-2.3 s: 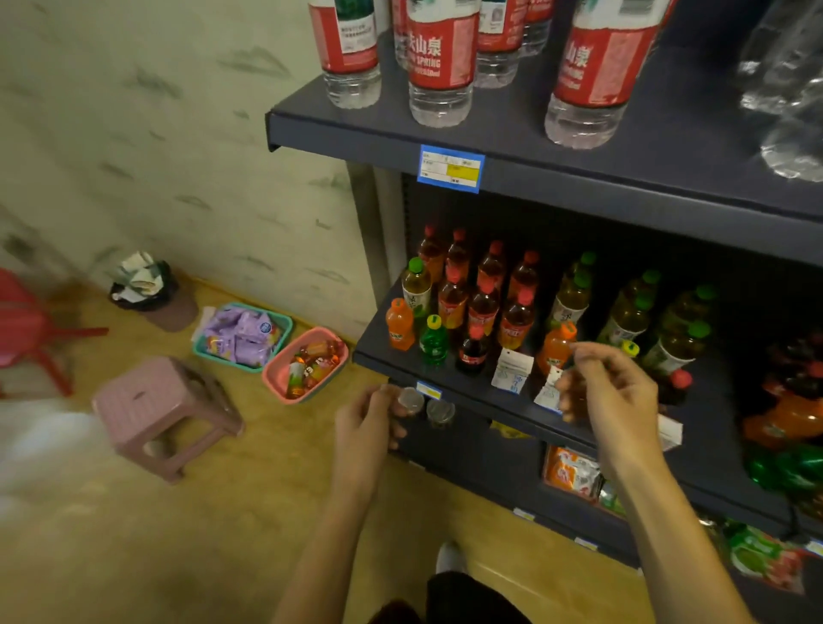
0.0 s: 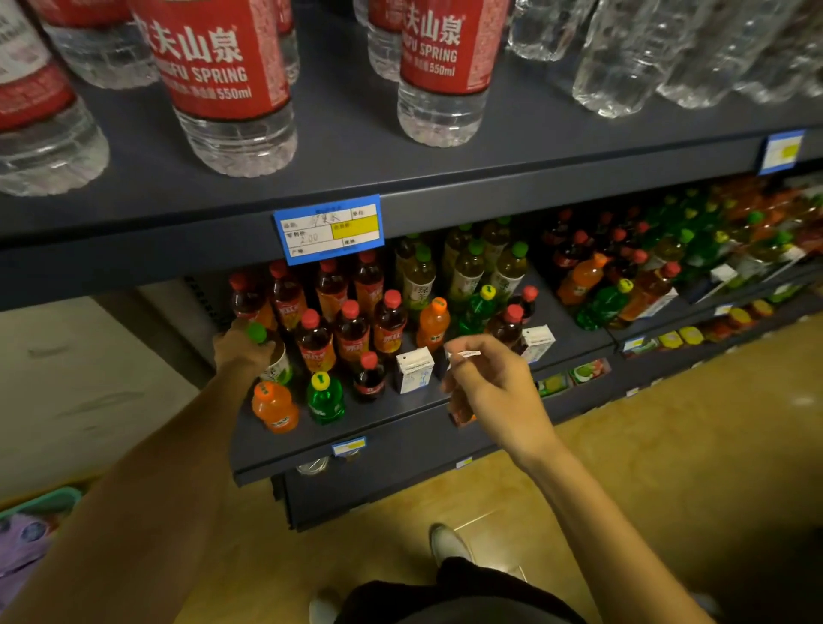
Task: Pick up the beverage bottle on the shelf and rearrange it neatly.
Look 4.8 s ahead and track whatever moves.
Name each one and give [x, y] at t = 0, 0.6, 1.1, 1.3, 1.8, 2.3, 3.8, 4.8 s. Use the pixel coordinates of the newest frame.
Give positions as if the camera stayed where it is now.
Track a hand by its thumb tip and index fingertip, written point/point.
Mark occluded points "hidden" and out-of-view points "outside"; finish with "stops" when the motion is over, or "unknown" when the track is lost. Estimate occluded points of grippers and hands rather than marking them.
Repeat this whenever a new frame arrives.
green tea bottle with green cap: [271, 358] [224, 358] [191, 416] [234, 457] [251, 530] [212, 549] [442, 441] [477, 432]
iced tea bottle with red cap: [504, 329] [504, 329] [504, 329] [504, 329] [504, 329] [504, 329] [500, 338] [556, 338]
left hand: [273, 344]/[251, 334] [208, 330]/[181, 338] [97, 349]/[104, 370] [148, 368]/[173, 385] [216, 417]/[239, 438] [174, 422]/[211, 447] [409, 359]/[449, 377] [437, 354]/[495, 368]
right hand: [455, 354]/[443, 352] [406, 360]/[392, 356] [400, 368]/[387, 365] [424, 363]/[411, 358] [321, 382]/[313, 374] [265, 386]/[271, 364] [495, 332]/[517, 311] [582, 287]/[579, 289]

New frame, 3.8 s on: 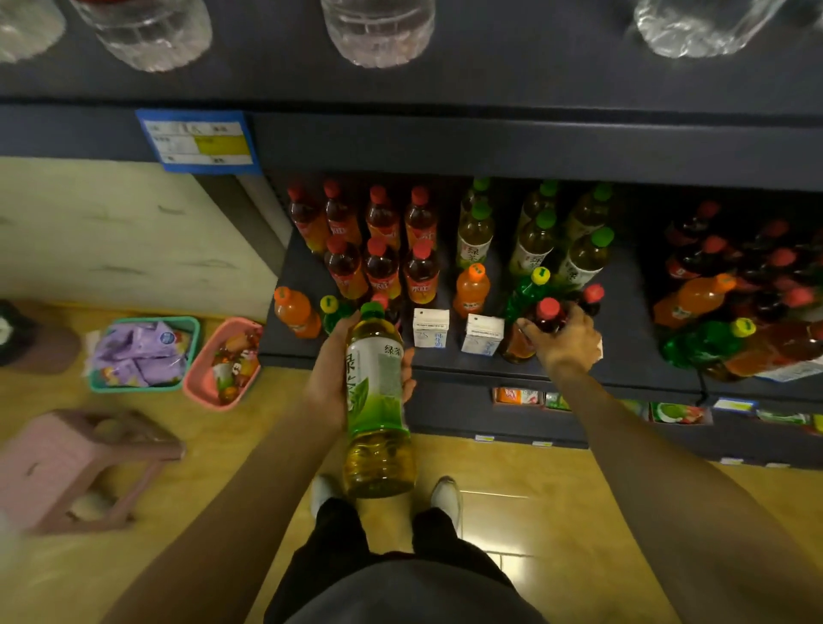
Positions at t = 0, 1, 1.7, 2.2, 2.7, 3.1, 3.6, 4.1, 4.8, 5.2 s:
green tea bottle with green cap: [375, 401] [413, 409] [327, 428] [222, 417] [122, 406] [123, 382] [142, 376] [158, 379] [290, 408] [382, 439]
iced tea bottle with red cap: [530, 331] [567, 352] [454, 375] [328, 300] [262, 232] [279, 251] [298, 268] [305, 268] stops
left hand: [369, 311]/[409, 344] [403, 317]/[452, 354] [314, 334]/[362, 370] unknown
right hand: [520, 321]/[563, 308] [624, 303]/[619, 305] [449, 289]/[446, 299] [312, 220]/[337, 230] [227, 186]/[270, 175] [245, 229]/[268, 217] [271, 252]/[292, 242] [263, 228]/[276, 217] [320, 338]/[318, 339] [365, 378]/[386, 381]

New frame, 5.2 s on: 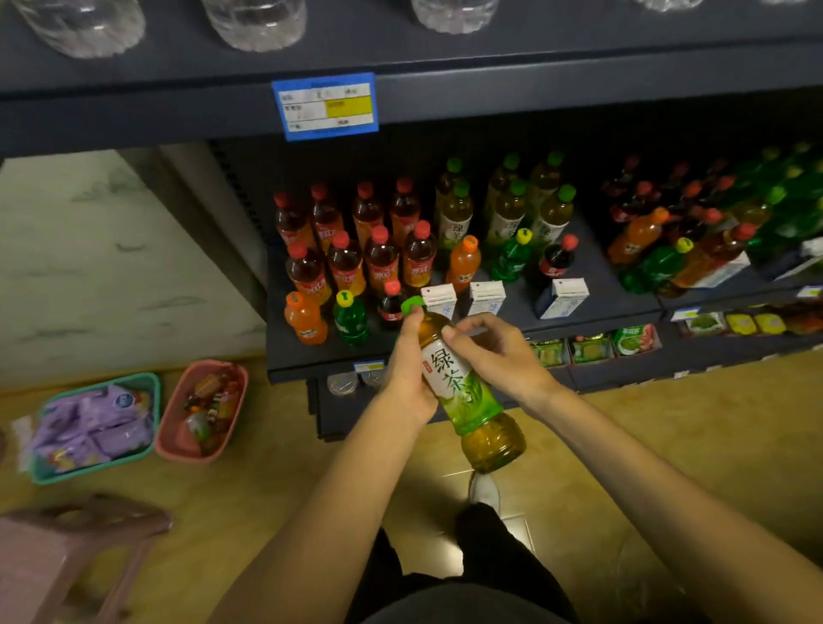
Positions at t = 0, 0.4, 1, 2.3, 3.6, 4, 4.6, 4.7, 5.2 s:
green tea bottle with green cap: [460, 386] [539, 364] [564, 272] [535, 284] [537, 278] stops
left hand: [424, 310]/[453, 328] [509, 293]/[526, 308] [484, 340]/[499, 343] [431, 364]/[447, 362] [349, 308]/[339, 303] [358, 298]/[345, 283] [390, 297]/[386, 280] [410, 299]/[405, 279] [436, 318]/[434, 273]
right hand: [441, 330]/[452, 334] [516, 333]/[535, 314] [562, 272]/[579, 238] [535, 274]/[554, 248] [488, 270]/[484, 261] [486, 275]/[481, 267] [499, 281]/[492, 273] [502, 278]/[497, 270] [557, 287]/[552, 281]

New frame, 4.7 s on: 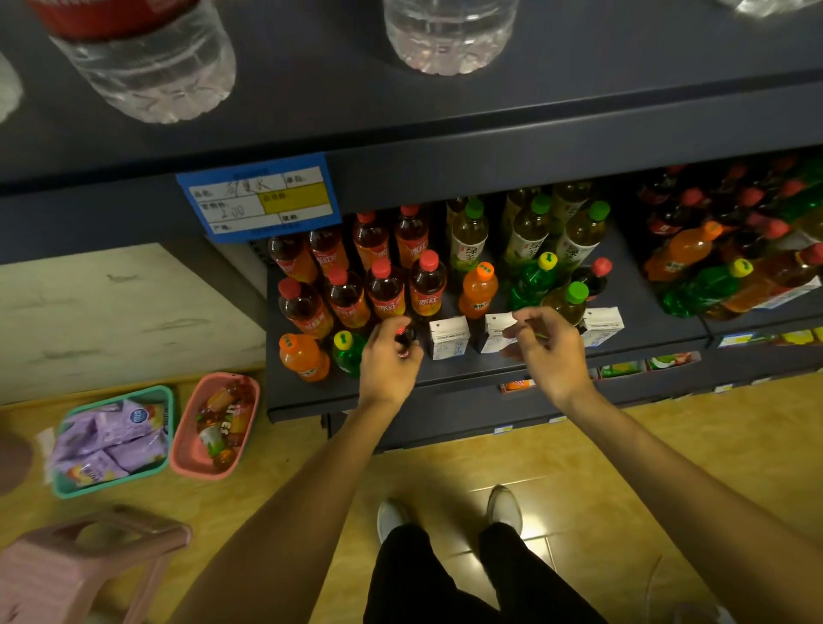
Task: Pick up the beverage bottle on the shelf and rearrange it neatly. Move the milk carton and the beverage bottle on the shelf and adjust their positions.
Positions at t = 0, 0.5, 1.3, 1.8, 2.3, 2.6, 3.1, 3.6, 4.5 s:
white and blue milk carton: [449, 337] [454, 336] [464, 358] [490, 368] [657, 376] outside outside outside outside
left hand: [414, 344]/[408, 321] [446, 356]/[444, 304] [467, 349]/[454, 341] [489, 320]/[506, 335] [725, 339]/[682, 347] outside outside outside outside
right hand: [520, 326]/[515, 316] [587, 335]/[581, 328] [578, 338]/[569, 331] [620, 298]/[602, 297] outside outside outside outside outside

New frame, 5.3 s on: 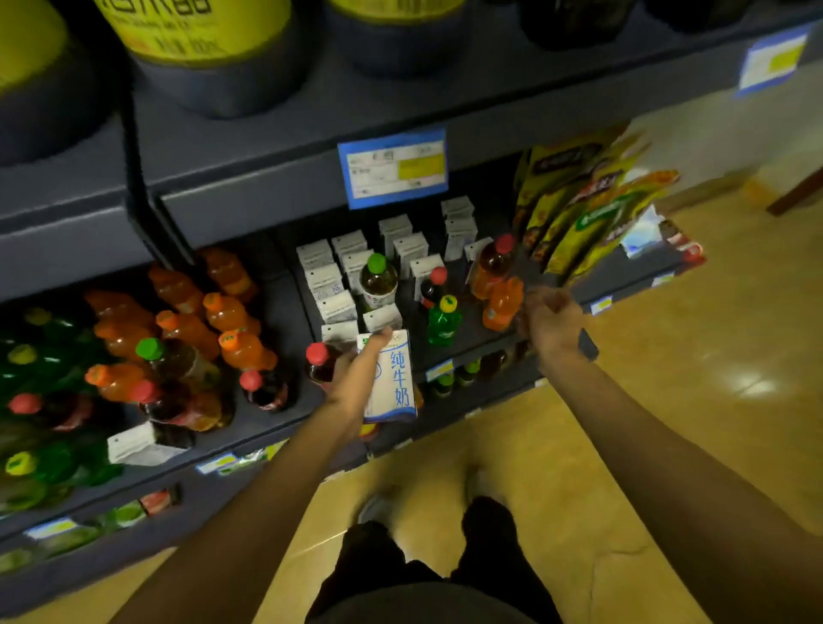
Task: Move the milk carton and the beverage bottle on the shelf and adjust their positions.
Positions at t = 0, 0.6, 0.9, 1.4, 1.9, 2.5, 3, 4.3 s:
white and blue milk carton: [388, 376] [452, 375] [451, 378] [450, 376] [477, 356] [503, 262] [502, 249] [512, 271]
iced tea bottle with red cap: [491, 266] [496, 266] [492, 265] [528, 229] [581, 238] [622, 256] [637, 279] [601, 289]
left hand: [389, 329]/[382, 353] [439, 334]/[440, 352] [436, 339]/[437, 358] [436, 335]/[438, 354] [479, 304]/[447, 338] [500, 230]/[484, 243] [511, 248]/[488, 234] [487, 262]/[487, 268]
right hand: [529, 289]/[530, 299] [499, 261]/[509, 236] [490, 273]/[498, 239] [523, 220]/[533, 211] [605, 161]/[574, 183] [639, 180]/[585, 218] [652, 204]/[607, 234] [612, 210]/[573, 249]

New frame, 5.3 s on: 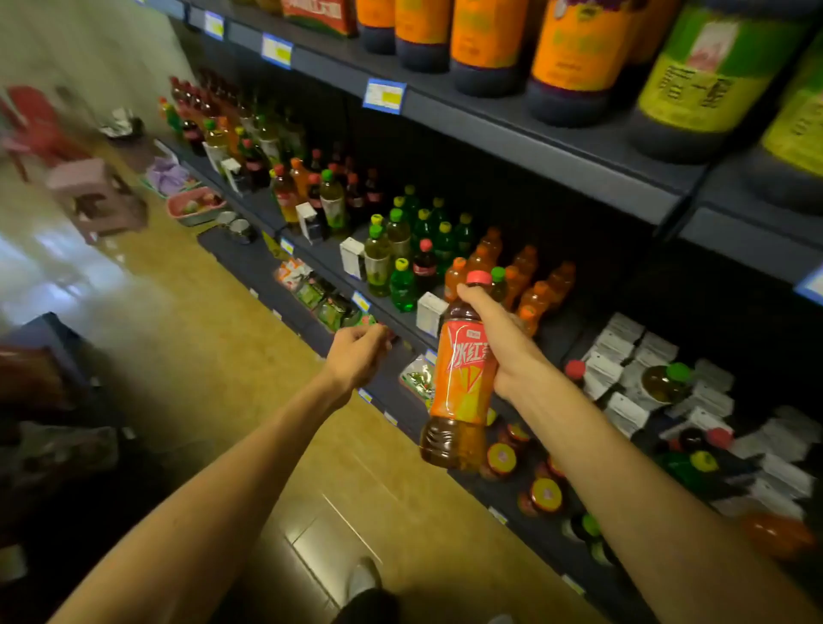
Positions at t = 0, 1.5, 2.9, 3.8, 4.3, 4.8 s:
iced tea bottle with red cap: [463, 373] [171, 180] [166, 100] [180, 115] [186, 119] [174, 109]
left hand: [382, 333]/[379, 352] [106, 166]/[113, 174] [122, 84]/[117, 83] [123, 83]/[116, 86] [126, 86]/[120, 90] [134, 90]/[128, 94]
right hand: [452, 293]/[452, 306] [155, 134]/[171, 155] [168, 89]/[179, 92] [174, 111]/[192, 110] [179, 113]/[198, 114] [176, 100]/[189, 98]

